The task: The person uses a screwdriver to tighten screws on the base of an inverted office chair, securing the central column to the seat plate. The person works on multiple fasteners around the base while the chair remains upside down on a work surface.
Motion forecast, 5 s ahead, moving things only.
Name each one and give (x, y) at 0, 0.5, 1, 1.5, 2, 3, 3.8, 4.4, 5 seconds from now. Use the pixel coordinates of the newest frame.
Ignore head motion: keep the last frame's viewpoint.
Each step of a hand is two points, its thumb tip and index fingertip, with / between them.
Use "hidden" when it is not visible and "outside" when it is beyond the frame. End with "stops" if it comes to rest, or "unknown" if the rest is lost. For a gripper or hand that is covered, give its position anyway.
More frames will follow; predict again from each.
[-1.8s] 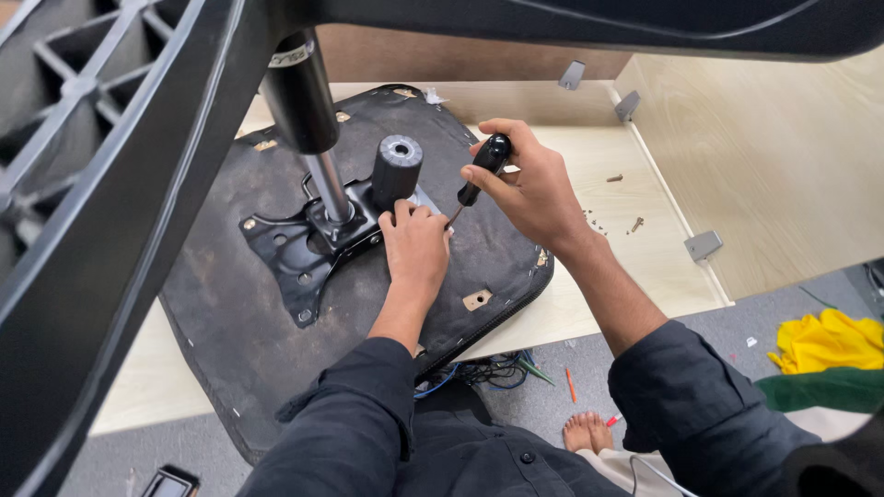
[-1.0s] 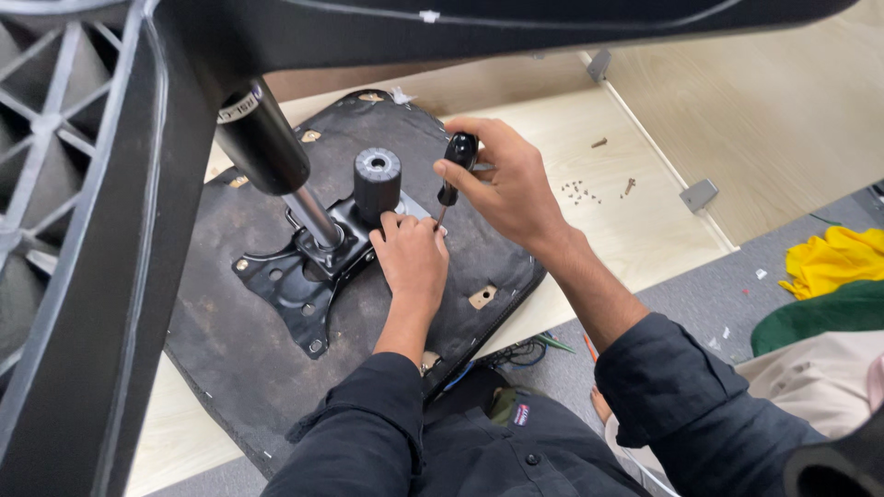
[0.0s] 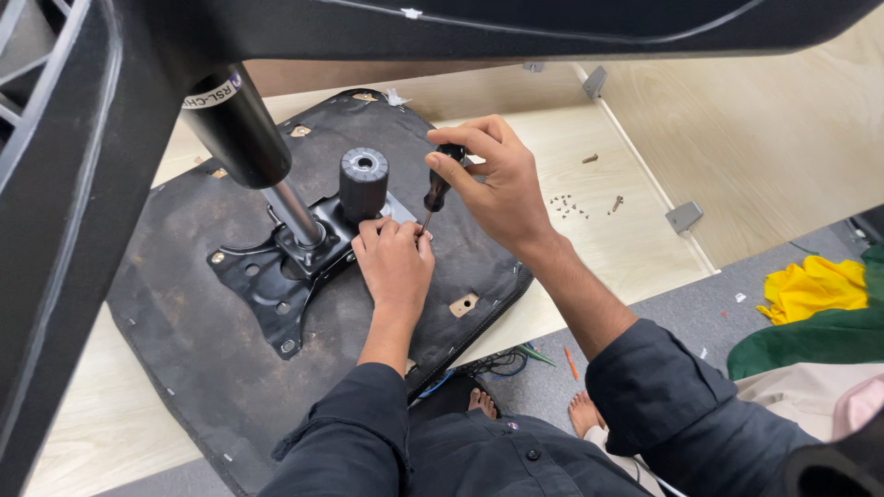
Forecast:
right hand: (430, 160)/(429, 137) (433, 161)/(437, 137) (426, 155)/(430, 127) (440, 164)/(438, 133) (443, 163)/(432, 131) (425, 156)/(428, 138) (446, 152)/(436, 136) (446, 149)/(429, 133) (437, 150)/(431, 142)

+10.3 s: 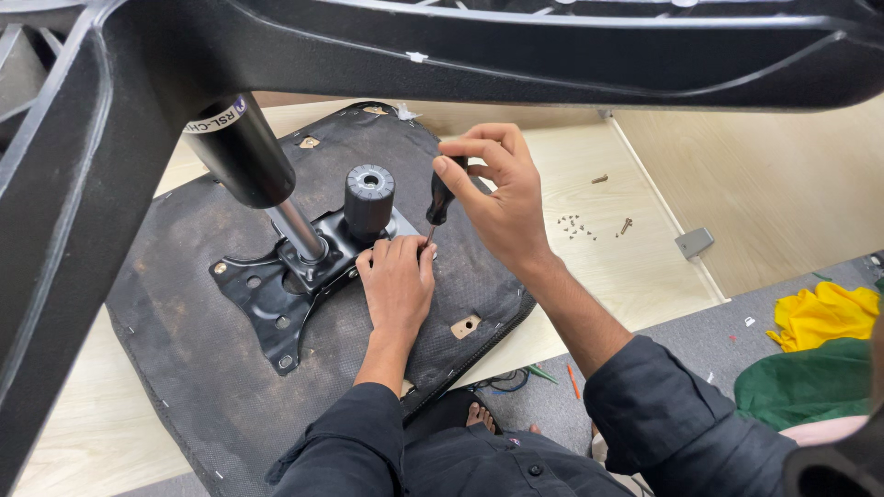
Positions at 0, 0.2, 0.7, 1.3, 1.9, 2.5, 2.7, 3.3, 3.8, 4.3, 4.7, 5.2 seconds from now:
right hand: (443, 165)/(442, 154) (452, 162)/(443, 149) (453, 164)/(442, 148) (444, 165)/(441, 154) (450, 162)/(445, 151) (458, 163)/(446, 148) (445, 167)/(446, 157) (457, 164)/(448, 151) (457, 162)/(449, 147) (460, 162)/(449, 146) (461, 160)/(457, 144) (452, 168)/(448, 146)

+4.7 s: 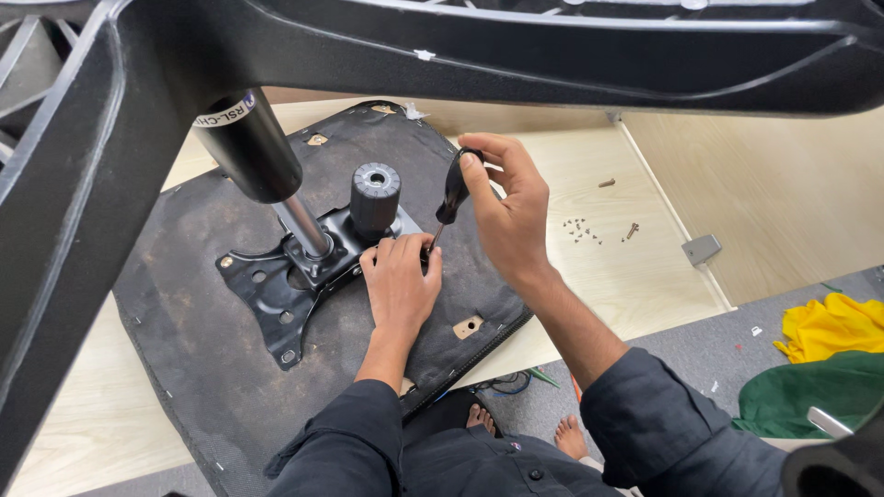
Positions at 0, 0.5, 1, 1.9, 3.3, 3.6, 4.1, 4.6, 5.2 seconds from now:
right hand: (468, 157)/(464, 141) (458, 165)/(454, 143) (448, 167)/(451, 152) (445, 165)/(449, 147) (435, 173)/(439, 159) (449, 163)/(438, 146) (443, 168)/(439, 148) (441, 172)/(446, 152) (450, 163)/(468, 153)

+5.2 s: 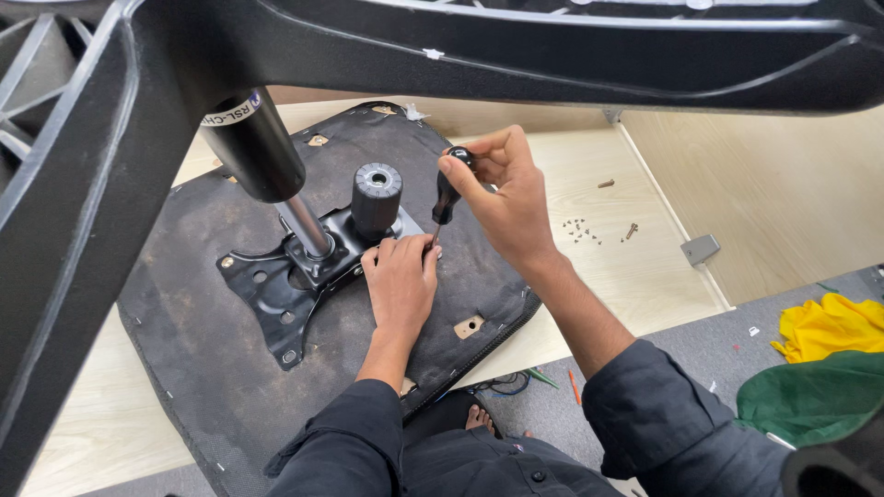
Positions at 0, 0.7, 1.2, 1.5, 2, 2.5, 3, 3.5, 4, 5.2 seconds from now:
right hand: (450, 162)/(468, 152) (457, 163)/(466, 150) (449, 169)/(464, 152) (470, 169)/(453, 147) (448, 174)/(453, 157) (451, 174)/(465, 156) (449, 177)/(446, 155) (465, 178)/(449, 149) (453, 187)/(454, 165) (466, 178)/(455, 151)

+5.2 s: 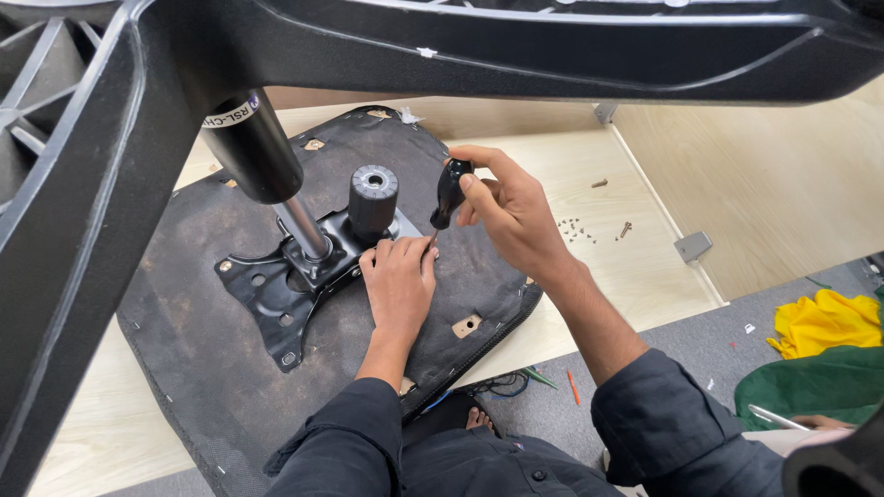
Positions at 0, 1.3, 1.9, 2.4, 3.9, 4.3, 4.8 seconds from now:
right hand: (462, 181)/(451, 154) (447, 179)/(465, 159) (454, 183)/(451, 150) (451, 186)/(447, 152) (452, 179)/(439, 157) (444, 192)/(450, 147) (449, 179)/(457, 149)

